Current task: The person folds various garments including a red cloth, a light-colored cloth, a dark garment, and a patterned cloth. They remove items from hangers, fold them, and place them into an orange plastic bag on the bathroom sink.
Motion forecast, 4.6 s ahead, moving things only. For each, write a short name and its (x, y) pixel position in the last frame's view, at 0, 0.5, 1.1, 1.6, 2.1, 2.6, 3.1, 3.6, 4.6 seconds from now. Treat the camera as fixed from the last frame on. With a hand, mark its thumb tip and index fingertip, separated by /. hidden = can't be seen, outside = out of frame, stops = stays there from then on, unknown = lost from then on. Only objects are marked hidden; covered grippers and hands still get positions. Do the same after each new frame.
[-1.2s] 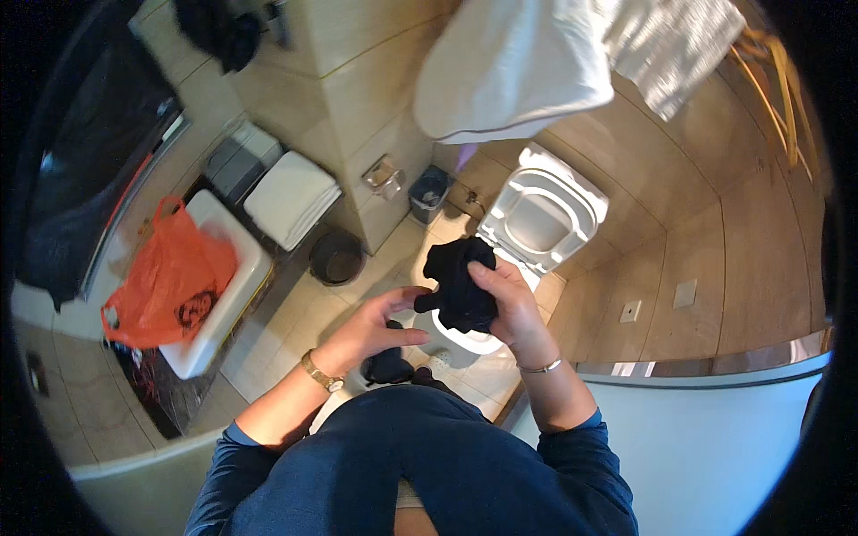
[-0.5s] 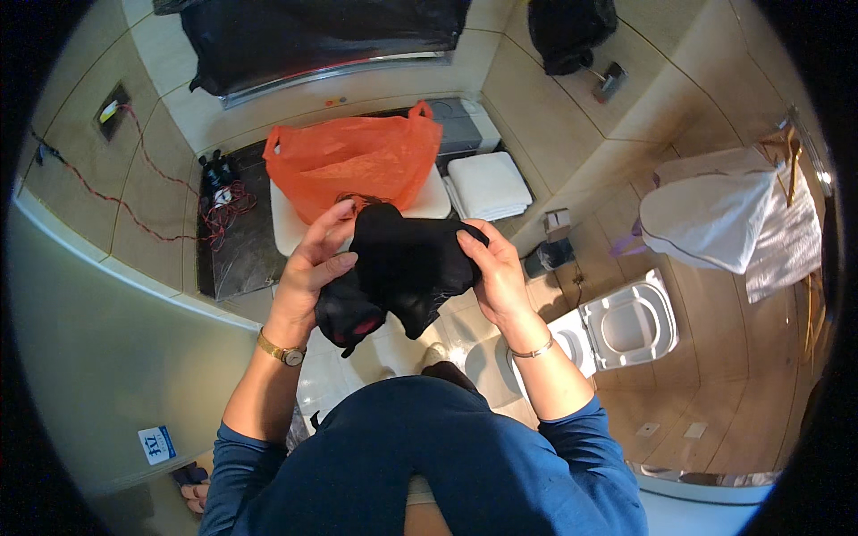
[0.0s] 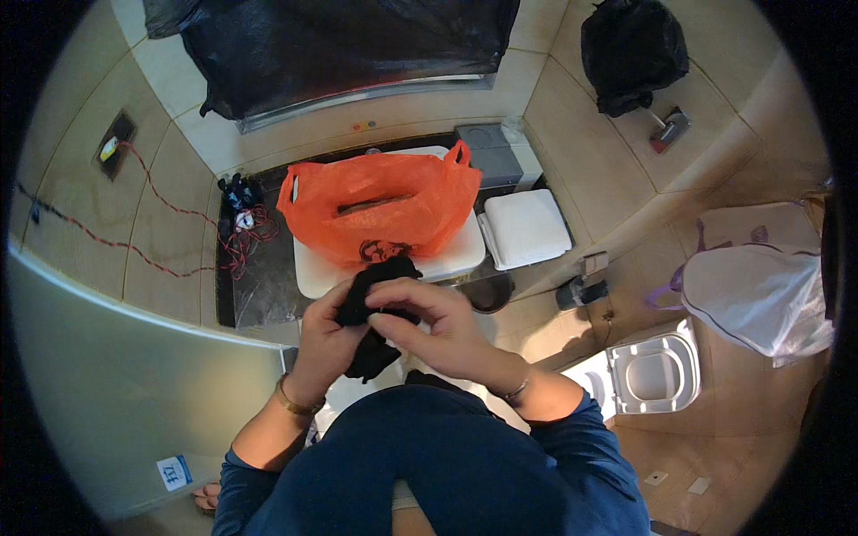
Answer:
black garment: (375, 306) (378, 225) (389, 183) (400, 247) (412, 259) (376, 231) (373, 153) (388, 242) (379, 225)
small dark gray cloth with pink patch: (341, 342) (324, 255) (314, 211) (316, 245) (350, 296) (307, 256) (312, 190) (343, 271) (352, 259)
left hand: (377, 312)/(376, 278) (318, 193)/(334, 187) (330, 145)/(345, 143) (340, 193)/(356, 204) (364, 255)/(393, 266) (324, 209)/(335, 203) (321, 141)/(327, 145) (349, 233)/(353, 232) (347, 230)/(347, 228)
right hand: (386, 318)/(379, 291) (417, 209)/(412, 197) (434, 158)/(439, 156) (429, 251)/(406, 242) (437, 272)/(421, 239) (423, 225)/(422, 227) (417, 140)/(418, 138) (425, 224)/(422, 227) (410, 229)/(408, 226)

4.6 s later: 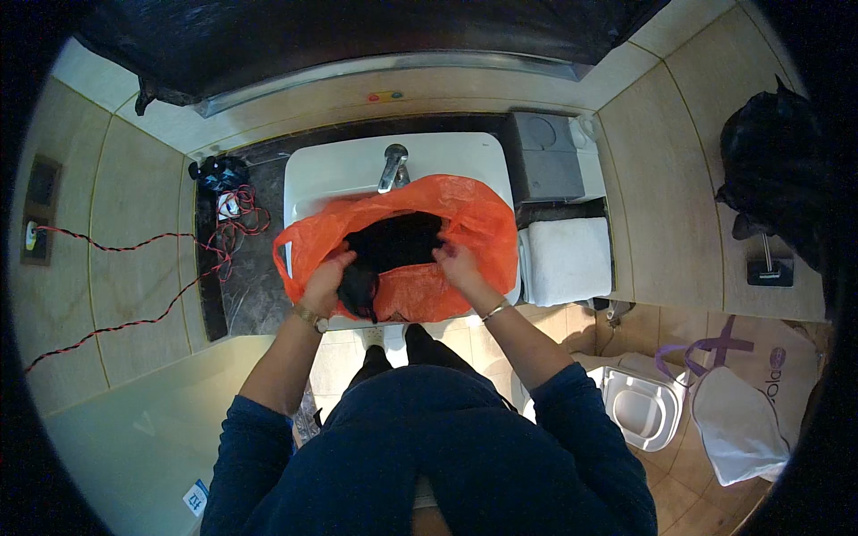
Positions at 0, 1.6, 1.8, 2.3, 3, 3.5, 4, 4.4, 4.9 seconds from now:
small dark gray cloth with pink patch: (358, 291) (361, 358) (406, 380) (527, 436) (722, 460) (773, 427) (764, 437) (761, 439) (739, 447)
white cloth with purple straps: (744, 402) (744, 402) (744, 402) (744, 402) (758, 384) (750, 398) (765, 411) (756, 410) (736, 400)
left hand: (352, 254)/(352, 243) (379, 317)/(385, 301) (427, 342)/(433, 332) (558, 416)/(562, 412) (735, 456)/(762, 435) unknown
right hand: (433, 251)/(431, 243) (379, 372)/(369, 338) (417, 395)/(424, 354) (594, 463)/(599, 449) (731, 475)/(738, 474) unknown

